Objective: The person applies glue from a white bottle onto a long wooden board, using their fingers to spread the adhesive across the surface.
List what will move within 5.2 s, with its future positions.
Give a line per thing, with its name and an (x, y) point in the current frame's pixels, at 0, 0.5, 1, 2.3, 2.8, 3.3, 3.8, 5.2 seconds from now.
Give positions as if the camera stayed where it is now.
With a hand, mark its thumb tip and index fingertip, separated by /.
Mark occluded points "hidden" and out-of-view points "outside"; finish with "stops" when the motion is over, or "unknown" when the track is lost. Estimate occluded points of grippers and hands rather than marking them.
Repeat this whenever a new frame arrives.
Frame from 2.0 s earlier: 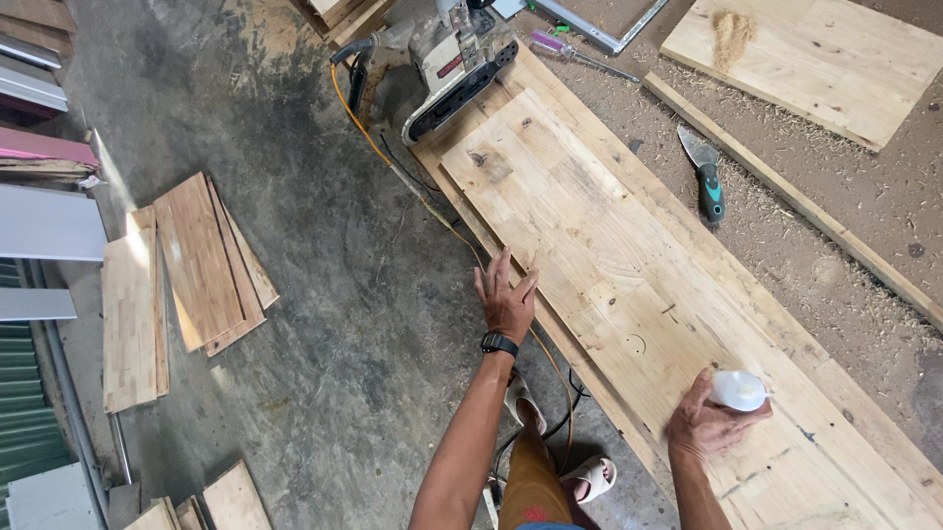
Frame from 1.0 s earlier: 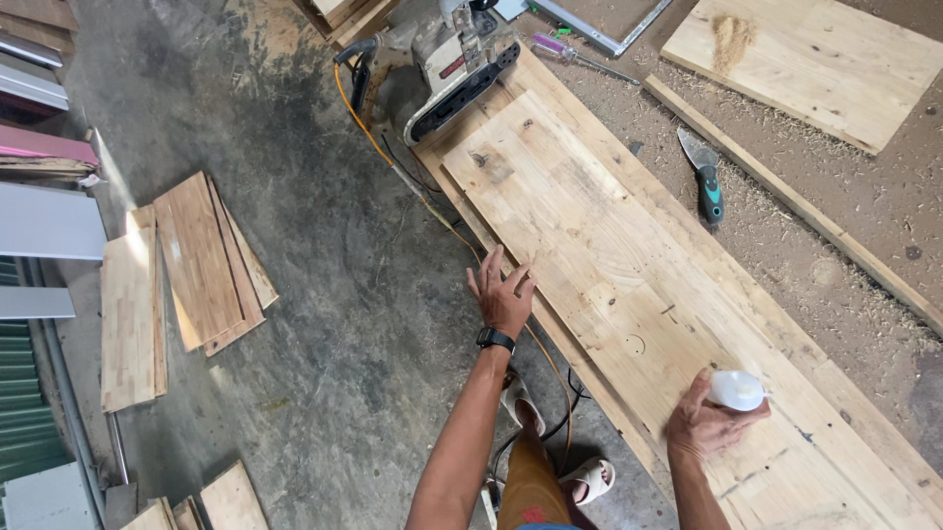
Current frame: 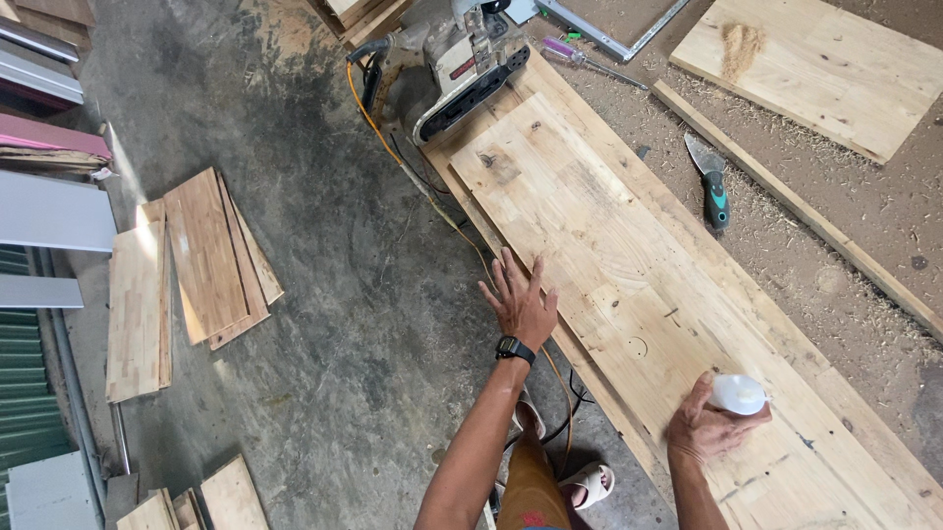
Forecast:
white plastic glue bottle: (738, 395) (738, 394) (658, 372) (549, 325) (550, 325) (548, 326) (635, 387) hidden
left hand: (555, 293)/(540, 256) (554, 292)/(528, 248) (558, 291)/(530, 238) (515, 269)/(533, 239) (518, 268)/(534, 238) (516, 268)/(531, 238) (511, 266)/(526, 238) (676, 107)/(674, 104)
right hand: (710, 373)/(758, 398) (712, 371)/(758, 398) (626, 367)/(677, 363) (525, 325)/(553, 336) (528, 326)/(554, 334) (526, 327)/(552, 335) (603, 392)/(639, 385) unknown

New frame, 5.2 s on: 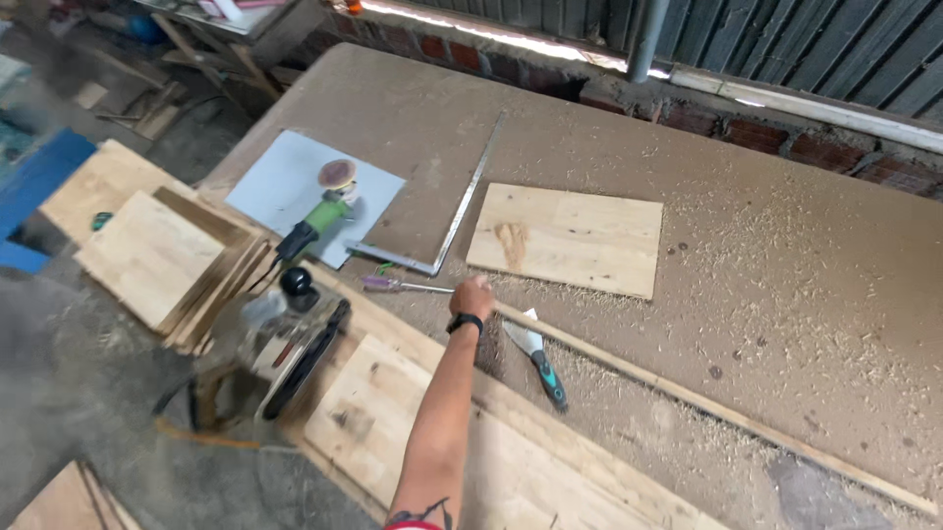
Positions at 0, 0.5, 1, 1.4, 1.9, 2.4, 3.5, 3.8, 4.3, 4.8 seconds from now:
left hand: (487, 287)/(487, 281) (498, 237)/(495, 232) (501, 308)/(500, 307) (527, 518)/(529, 514) outside outside outside outside outside outside

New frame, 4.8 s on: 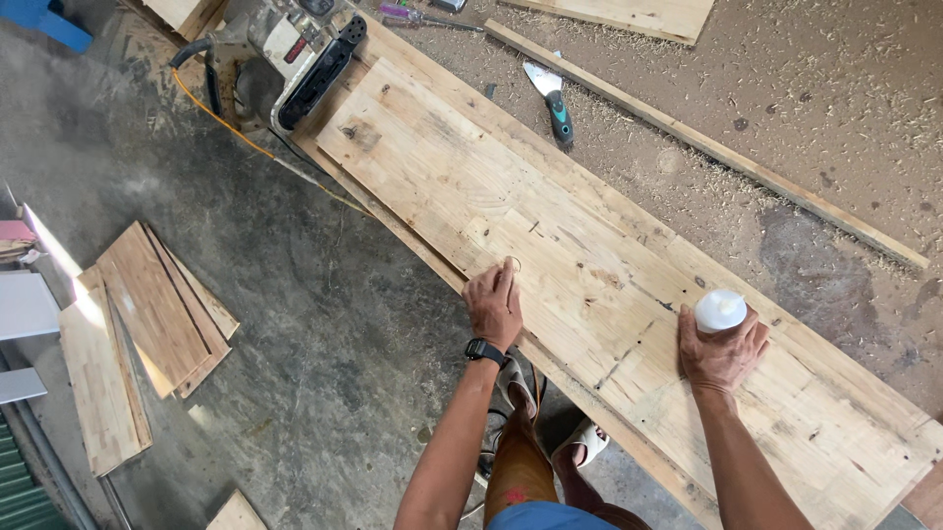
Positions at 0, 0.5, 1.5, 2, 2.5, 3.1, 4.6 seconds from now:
left hand: (516, 283)/(514, 262) (516, 289)/(510, 259) (518, 289)/(506, 254) (519, 285)/(500, 248) (516, 287)/(489, 253) (519, 287)/(509, 255) (522, 293)/(500, 248)

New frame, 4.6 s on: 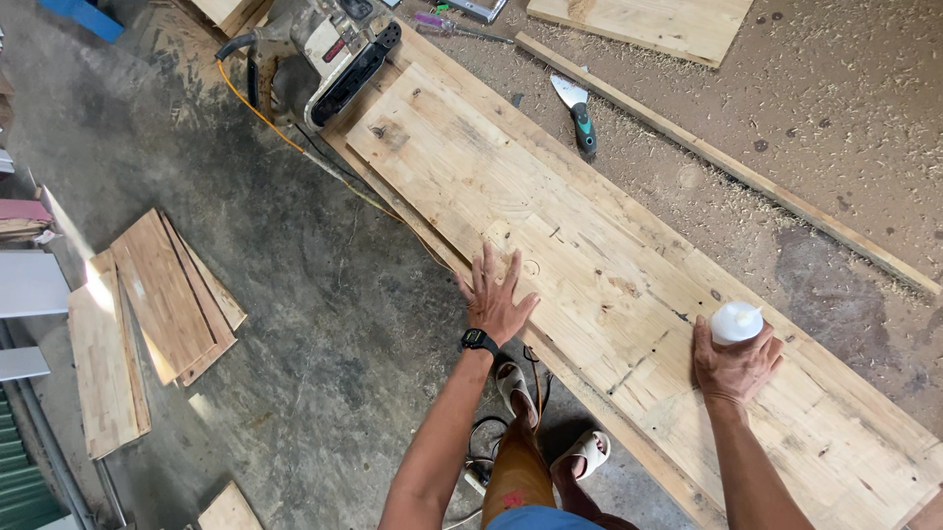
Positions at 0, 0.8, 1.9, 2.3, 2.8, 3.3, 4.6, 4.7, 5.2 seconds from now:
white plastic glue bottle: (737, 322) (735, 324) (736, 322) (735, 321) (737, 322) (739, 323) (565, 307) stops
left hand: (538, 296)/(519, 251) (536, 301)/(543, 270) (538, 295)/(538, 270) (537, 296)/(540, 270) (538, 292)/(538, 262) (538, 294)/(538, 258) (544, 311)/(496, 248) stops
right hand: (700, 322)/(753, 321) (700, 321)/(754, 322) (699, 322)/(752, 323) (698, 322)/(751, 323) (700, 320)/(753, 323) (702, 320)/(756, 323) (551, 328)/(576, 317) (551, 329)/(575, 317) (546, 322)/(572, 316)

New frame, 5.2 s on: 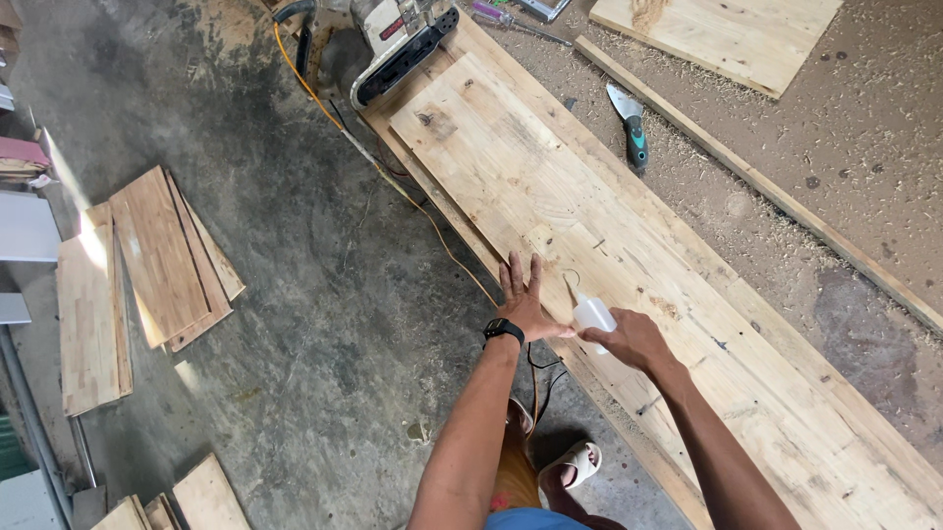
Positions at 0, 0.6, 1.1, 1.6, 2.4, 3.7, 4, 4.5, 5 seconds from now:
white plastic glue bottle: (594, 318) (607, 330) (606, 331) (639, 352) (771, 444) (756, 431) (723, 375) (712, 354) (713, 353)
left hand: (573, 329)/(533, 254) (572, 330)/(533, 254) (573, 330)/(533, 254) (573, 332)/(534, 256) (663, 354)/(662, 293) (679, 341)/(655, 293) (656, 363)/(594, 323) (669, 390)/(597, 321) (671, 391)/(599, 321)
right hand: (578, 335)/(601, 332) (589, 349)/(611, 342) (584, 343)/(609, 346) (614, 372)/(638, 345) (735, 435)/(784, 436) (725, 427)/(770, 424) (700, 390)/(733, 376) (697, 371)/(711, 358) (699, 367)/(712, 357)

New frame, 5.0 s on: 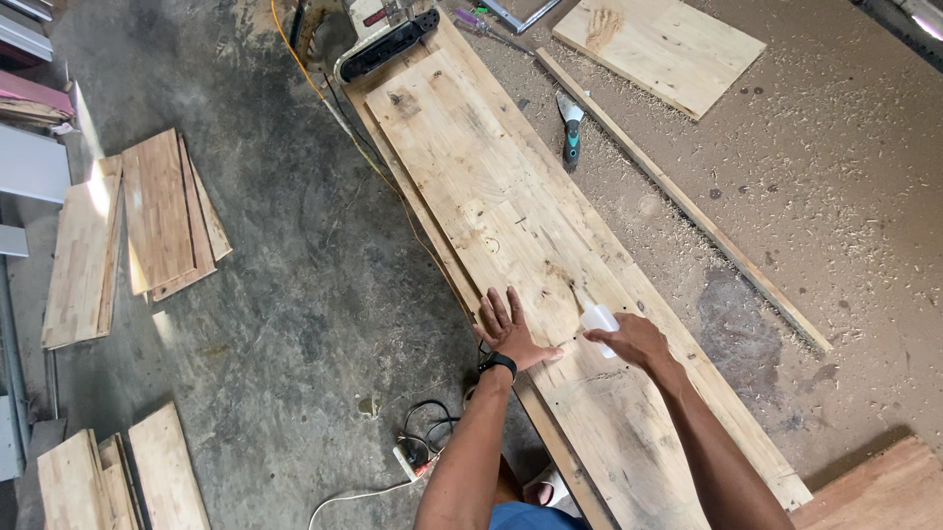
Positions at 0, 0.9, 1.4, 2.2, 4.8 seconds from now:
white plastic glue bottle: (600, 325) (654, 374) (692, 464) (692, 461) hidden
left hand: (561, 355)/(509, 287) (560, 353)/(508, 289) (542, 290)/(557, 253) (559, 345)/(562, 294) (593, 39)/(599, 26)
right hand: (582, 333)/(603, 331) (622, 380)/(659, 357) (662, 450)/(706, 449) (664, 445)/(703, 444) unknown

